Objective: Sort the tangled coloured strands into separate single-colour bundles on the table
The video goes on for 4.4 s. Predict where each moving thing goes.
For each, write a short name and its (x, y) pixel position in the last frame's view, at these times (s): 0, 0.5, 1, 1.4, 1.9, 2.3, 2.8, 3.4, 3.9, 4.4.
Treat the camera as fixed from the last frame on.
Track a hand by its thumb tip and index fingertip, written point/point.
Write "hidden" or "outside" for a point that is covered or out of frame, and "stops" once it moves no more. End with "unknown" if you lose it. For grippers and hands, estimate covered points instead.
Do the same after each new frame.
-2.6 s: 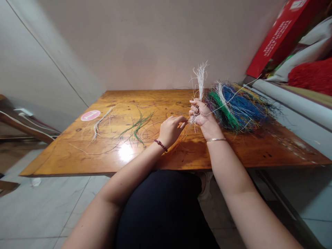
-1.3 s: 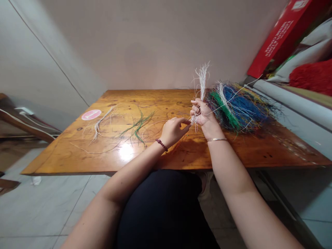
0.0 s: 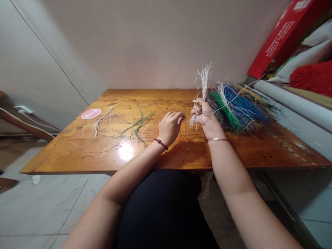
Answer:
bundle of white strands: (203, 95) (212, 95) (219, 96) (221, 95) (221, 96) (219, 96) (218, 96) (211, 95) (206, 94) (204, 94)
long white strand: (234, 97) (243, 102) (248, 105) (249, 104) (248, 101) (244, 103) (243, 102) (242, 91) (239, 97) (241, 101)
thin dark red strand: (187, 120) (178, 116) (176, 116) (174, 116) (167, 121) (167, 121) (171, 123) hidden hidden hidden
left hand: (184, 117)/(184, 119) (160, 104)/(161, 106) (152, 108)/(153, 109) (153, 111)/(155, 113) (152, 121)/(153, 123) (156, 122)/(156, 124) (167, 126)/(167, 128) (176, 133)/(175, 134) (178, 137)/(182, 134) (177, 131)/(177, 129)
right hand: (192, 100)/(201, 105) (201, 97)/(209, 103) (210, 95)/(219, 103) (211, 96)/(218, 103) (210, 96)/(218, 102) (208, 97)/(216, 103) (207, 98)/(214, 102) (199, 101)/(209, 103) (196, 101)/(205, 103) (195, 100)/(205, 103)

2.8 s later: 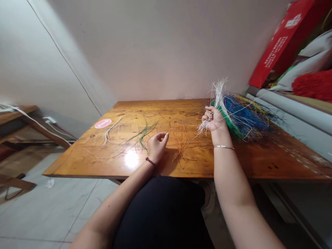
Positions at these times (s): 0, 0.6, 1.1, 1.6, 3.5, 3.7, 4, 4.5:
bundle of white strands: (216, 107) (208, 106) (203, 105) (202, 106) (202, 107) (198, 108) (193, 111) (185, 115)
long white strand: (240, 111) (238, 102) (234, 108) (236, 111) (234, 104) (229, 105) (227, 108) (223, 113)
thin dark red strand: (172, 131) hidden hidden hidden hidden hidden hidden (145, 116)
left hand: (168, 134)/(168, 136) (176, 141)/(176, 142) (179, 145)/(182, 142) (177, 140)/(178, 137) unknown
right hand: (205, 108)/(213, 112) (198, 111)/(208, 113) (194, 111)/(204, 113) (193, 111)/(203, 113) (193, 112)/(204, 114) (188, 114)/(199, 114) unknown

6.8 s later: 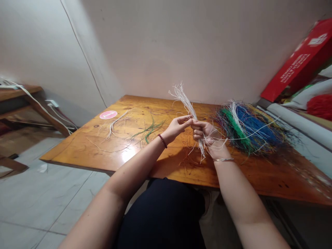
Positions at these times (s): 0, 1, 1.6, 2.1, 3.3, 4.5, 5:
bundle of white strands: (195, 118) (191, 119) (193, 119) (192, 119) stops
long white strand: (246, 137) (247, 137) (247, 137) (240, 137) (240, 139) (246, 129) (246, 131)
left hand: (194, 120)/(195, 117) (192, 118)/(189, 123) (192, 118)/(188, 117) (192, 120)/(191, 123) (178, 111)/(177, 116) (193, 120)/(194, 124) (191, 118)/(192, 122)
right hand: (191, 124)/(195, 124) (189, 126)/(192, 124) (188, 123)/(193, 123) (186, 126)/(191, 124) (187, 123)/(188, 127) (191, 118)/(198, 125) (190, 119)/(196, 127)

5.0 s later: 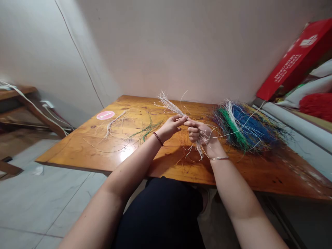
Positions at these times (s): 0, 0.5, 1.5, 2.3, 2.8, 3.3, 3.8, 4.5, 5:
bundle of white strands: (187, 118) (181, 117) (176, 115) (162, 109) (159, 108) (163, 108) (168, 105) (155, 106) (143, 107)
long white strand: (240, 129) (245, 151) (237, 141) (217, 190) stops
left hand: (187, 117)/(188, 121) (182, 112)/(180, 117) (182, 114)/(184, 120) (169, 108)/(171, 115) (165, 108)/(168, 113) (170, 108)/(173, 112) (176, 108)/(178, 115) (161, 107)/(165, 111) (150, 108)/(155, 111)
right hand: (187, 118)/(193, 126) (184, 122)/(185, 125) (182, 125)/(183, 126) (184, 128)/(181, 129) (185, 130)/(178, 130) (185, 130)/(180, 131) (186, 131)/(182, 131) (183, 125)/(182, 128) (186, 122)/(190, 127)

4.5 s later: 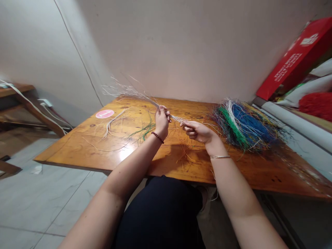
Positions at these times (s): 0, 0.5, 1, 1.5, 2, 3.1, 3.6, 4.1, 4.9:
bundle of white strands: (155, 105) (143, 106) (142, 107) (145, 107) (144, 106) (142, 107) (138, 108) (135, 108) (129, 109)
thin yellow strand: hidden (182, 118) (178, 119) (185, 113) (188, 114) (189, 121) (187, 121) (187, 118) (188, 117)
left hand: (161, 105)/(165, 110) (150, 106)/(155, 110) (149, 107)/(155, 110) (153, 108)/(158, 112) (152, 109)/(157, 111) (148, 109)/(155, 112) unknown
right hand: (183, 124)/(182, 127) (186, 121)/(190, 126) (187, 119)/(185, 122) (193, 112)/(194, 116) (202, 110)/(206, 117) (212, 109)/(217, 115) (212, 109)/(217, 115) (215, 108)/(216, 112) (219, 108)/(221, 111)

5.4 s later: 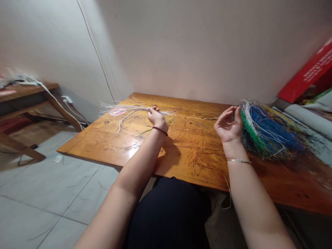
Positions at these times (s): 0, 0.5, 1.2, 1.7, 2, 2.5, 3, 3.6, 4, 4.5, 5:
bundle of white strands: (142, 109) (192, 107) (212, 129) (217, 142) (216, 137) (197, 110) (196, 108) (215, 118) (222, 122) (226, 123) (226, 123)
thin yellow strand: (203, 118) (212, 120) hidden hidden hidden (214, 111) hidden hidden hidden hidden hidden
left hand: (148, 108)/(155, 109) (194, 112)/(198, 119) (211, 135)/(217, 143) (212, 147)/(211, 159) (211, 140)/(205, 151) (201, 118)/(195, 124) (200, 114)/(194, 123) (209, 130)/(200, 138) (209, 134)/(204, 139) (206, 126)/(203, 126) (203, 130)/(201, 130)
right hand: (235, 109)/(239, 108) (219, 114)/(225, 107) (225, 109)/(228, 109) (240, 112)/(240, 110) (240, 112)/(240, 114) (244, 115)/(241, 112) (207, 118)/(200, 119) (215, 109)/(217, 120) (223, 109)/(227, 121) (224, 114)/(231, 121) (223, 115)/(231, 121)

